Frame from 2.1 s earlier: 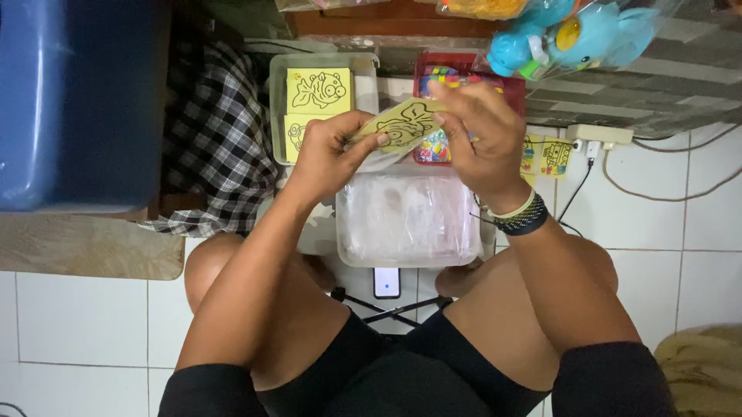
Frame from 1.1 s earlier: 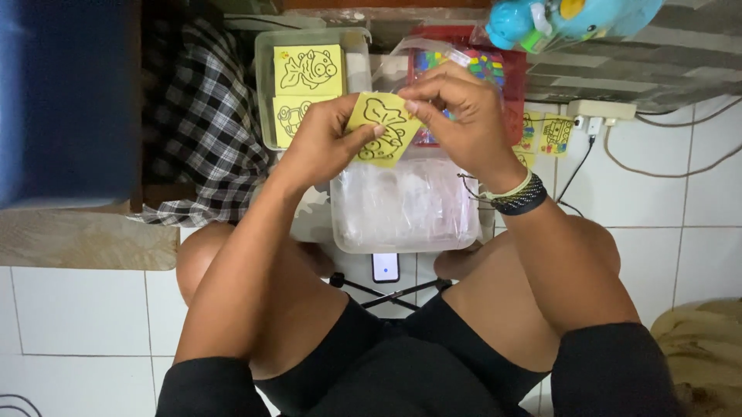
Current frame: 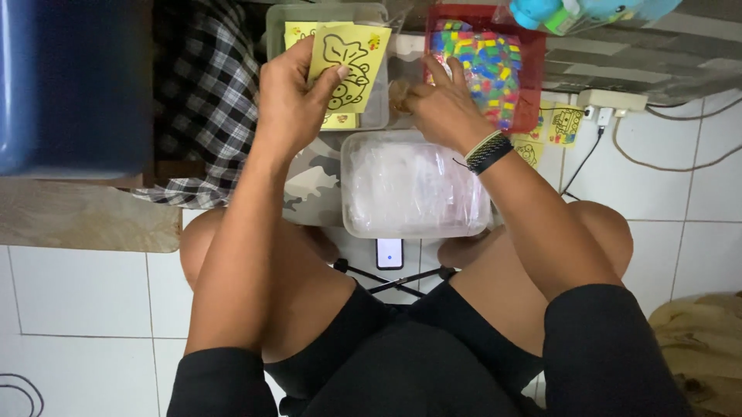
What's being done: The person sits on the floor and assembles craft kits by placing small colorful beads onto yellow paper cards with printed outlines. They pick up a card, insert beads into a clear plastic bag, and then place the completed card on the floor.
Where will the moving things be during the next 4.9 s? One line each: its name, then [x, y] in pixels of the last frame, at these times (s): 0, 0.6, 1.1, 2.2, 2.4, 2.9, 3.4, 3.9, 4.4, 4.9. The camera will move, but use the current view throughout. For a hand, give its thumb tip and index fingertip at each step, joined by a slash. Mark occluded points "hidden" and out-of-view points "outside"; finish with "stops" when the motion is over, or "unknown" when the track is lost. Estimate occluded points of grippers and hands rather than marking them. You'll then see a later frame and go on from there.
yellow fish card: [347, 70] [343, 68] [346, 69] [352, 68] [355, 70] [386, 98] [395, 113] [404, 118] stops
clear plastic bag: [352, 52] [346, 54] [350, 53] [356, 51] [359, 51] [400, 73] [415, 90] [417, 97] [411, 96] [409, 94]
wooden toothpick: hidden hidden hidden hidden [419, 95] [487, 44] [451, 69] [425, 93] hidden hidden
left hand: [337, 73]/[336, 57] [336, 70]/[334, 54] [338, 72]/[337, 56] [345, 71]/[343, 60] [347, 74]/[345, 61] [373, 100]/[373, 85] [385, 117]/[380, 113] [392, 125]/[394, 117] [391, 118]/[394, 112] [393, 118]/[400, 109]
right hand: [421, 113]/[408, 108] [419, 107]/[416, 104] [415, 95]/[418, 91] [422, 89]/[425, 89] [431, 86]/[433, 87] [524, 43]/[531, 37] [480, 61]/[485, 56] [440, 87]/[441, 83] [455, 70]/[445, 59] [435, 100]/[428, 70]

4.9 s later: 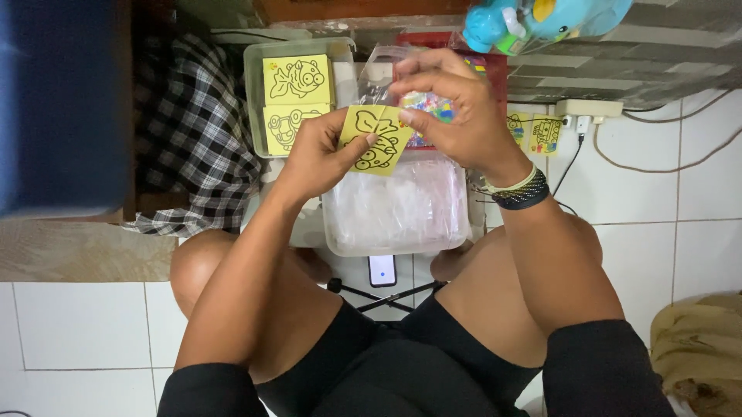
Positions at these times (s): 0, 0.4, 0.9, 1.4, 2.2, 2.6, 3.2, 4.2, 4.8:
yellow fish card: [374, 139] [374, 132] [370, 121] [336, 101] [345, 112] [364, 131] [381, 145] [372, 138] [368, 131]
clear plastic bag: [381, 116] [381, 109] [376, 97] [337, 81] [350, 85] [375, 108] [392, 122] [384, 118] [378, 113]
packet of colorful beads: hidden hidden hidden hidden [457, 74] [454, 69] [431, 75] [396, 118] [389, 114]
left hand: [370, 139]/[377, 130] [369, 133]/[374, 125] [361, 126]/[367, 112] [327, 107]/[332, 96] [334, 118]/[339, 106] [350, 137]/[355, 129] [364, 151]/[365, 149] [364, 143]/[372, 132] [364, 137]/[369, 130]
right hand: [405, 121]/[394, 94] [413, 99]/[422, 50] [420, 88]/[412, 75] [452, 124]/[451, 74] [469, 87]/[462, 67] [467, 66]/[480, 58] [448, 60]/[466, 50] [414, 111]/[402, 107] [405, 108]/[396, 94]

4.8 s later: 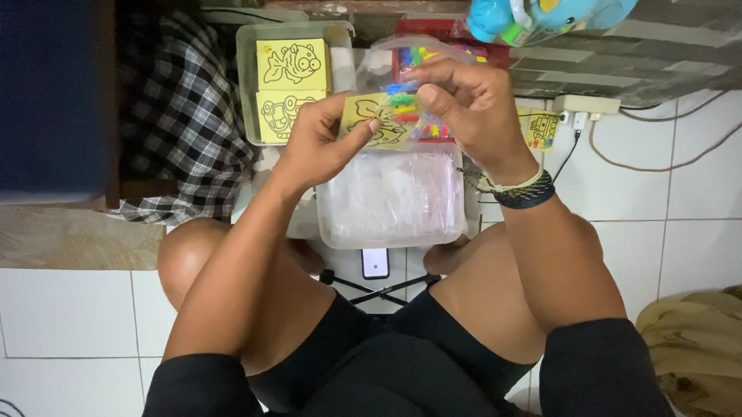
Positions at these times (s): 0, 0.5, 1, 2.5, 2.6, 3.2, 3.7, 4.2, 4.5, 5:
yellow fish card: [379, 120] [386, 125] [379, 124] [377, 114] [375, 113] [379, 114] [384, 117] [390, 115] [486, 78] [610, 150]
clear plastic bag: [391, 102] [393, 108] [383, 103] [377, 109] [375, 108] [379, 114] [384, 117] [390, 115] [486, 78] [610, 150]
packet of colorful beads: [402, 103] hidden hidden hidden hidden hidden [385, 147] [394, 150] [479, 111] [591, 171]
left hand: [373, 126]/[379, 119] [375, 119]/[380, 111] [354, 97]/[349, 130] [363, 104]/[372, 80] [365, 104]/[372, 82] [364, 105]/[368, 96] [358, 99]/[362, 95] [354, 106]/[354, 104] [352, 132]/[354, 122] [353, 195]/[366, 159]
right hand: [421, 98]/[412, 83] [417, 87]/[401, 91] [406, 98]/[407, 106] [408, 107]/[405, 75] [409, 106]/[403, 76] [412, 98]/[411, 94] [421, 108]/[425, 90] [428, 101]/[431, 88] [568, 57]/[577, 53] [664, 151]/[671, 146]

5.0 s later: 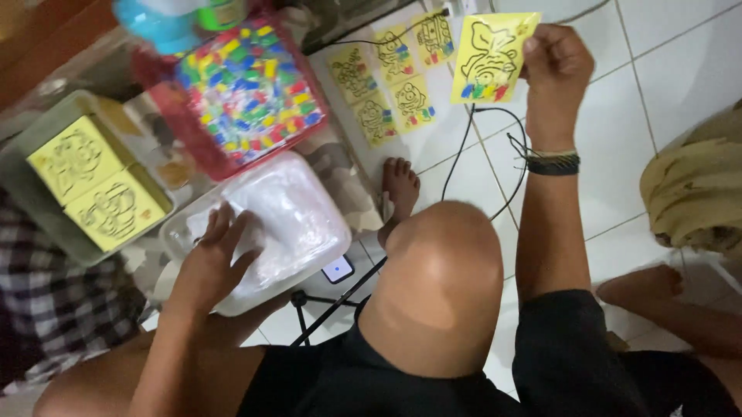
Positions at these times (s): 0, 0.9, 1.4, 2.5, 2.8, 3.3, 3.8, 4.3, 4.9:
yellow fish card: [493, 58] [449, 100] stops
clear plastic bag: [493, 58] [449, 100] stops
packet of colorful beads: [485, 91] [451, 117] stops
black charging cable: [510, 116] [515, 111] [560, 198] stops
clear plastic bag: hidden hidden hidden hidden hidden [78, 286] [150, 218] [124, 235] [85, 202]
left hand: [255, 257]/[247, 215] [256, 253]/[252, 210] [258, 254]/[257, 212] [247, 219]/[247, 216] [231, 229]/[230, 226] [45, 326]/[39, 329] [166, 267]/[11, 217] [134, 254]/[136, 236] [101, 239]/[92, 223]
right hand: [528, 44]/[531, 36] [459, 157]/[468, 135] [465, 133]/[468, 107] [446, 160]/[443, 147] [514, 51]/[502, 49] [135, 297]/[96, 244] [180, 227]/[176, 221] [152, 220]/[104, 168] [161, 208]/[118, 164]

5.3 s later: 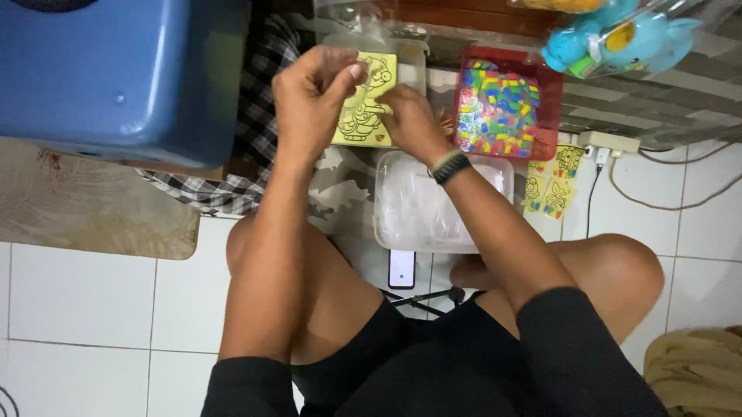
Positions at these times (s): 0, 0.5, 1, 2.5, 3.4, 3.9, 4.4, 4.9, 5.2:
clear plastic bag: [362, 46] [352, 35] [347, 40] [361, 26] [453, 126] [443, 136] [460, 136] [458, 143] [455, 136]
yellow fish card: [371, 74] [372, 74] [370, 78] [442, 126] [508, 92] [500, 103] [471, 127] [450, 157] [451, 148]
left hand: [356, 71]/[355, 61] [352, 72]/[348, 58] [351, 67]/[347, 55] [366, 64]/[363, 54] [447, 147]/[452, 139] [438, 155]/[450, 145] [441, 151]/[441, 148] [448, 144]/[446, 147] [446, 148]/[453, 134]
right hand: [385, 116]/[379, 104] [380, 89]/[386, 92] [374, 108]/[376, 84] [472, 136]/[463, 124] [548, 89]/[557, 90] [539, 93]/[536, 84] [504, 113]/[506, 92] [477, 153]/[472, 137] [481, 123]/[481, 120]

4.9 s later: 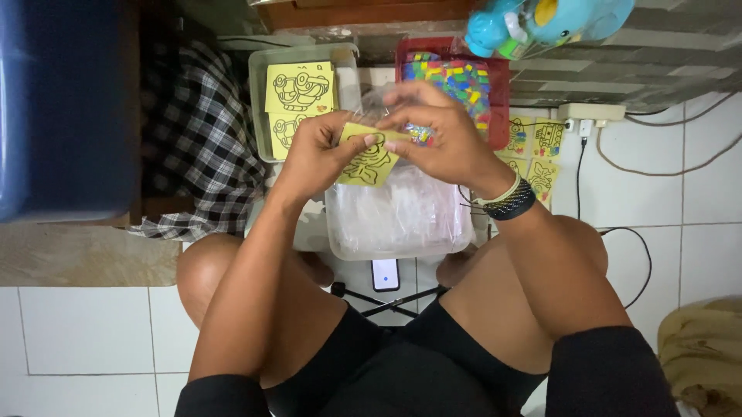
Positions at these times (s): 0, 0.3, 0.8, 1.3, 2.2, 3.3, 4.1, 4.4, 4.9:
clear plastic bag: [376, 139] [374, 132] [351, 91] [350, 91] [390, 123] [294, 77] [301, 75] [306, 78] [312, 83]
yellow fish card: [370, 155] [371, 145] [347, 114] [350, 116] [377, 142] [293, 80] [303, 87] [308, 93] [312, 95]
packet of colorful beads: hidden hidden hidden [462, 107] [422, 107] [310, 85] [319, 96] [324, 99] [330, 103]
left hand: [370, 141]/[369, 144] [368, 145]/[374, 130] [343, 117]/[345, 110] [344, 122]/[347, 105] [361, 150]/[357, 150] [290, 92]/[293, 79] [298, 98]/[301, 83] [303, 102]/[306, 95] [307, 103]/[310, 93]
right hand: [392, 148]/[383, 132] [396, 115]/[395, 112] [449, 121]/[450, 92] [466, 101]/[461, 97] [427, 107]/[420, 99] [390, 140]/[385, 130] [390, 136]/[380, 135] [381, 143]/[380, 142] [397, 109]/[395, 108]

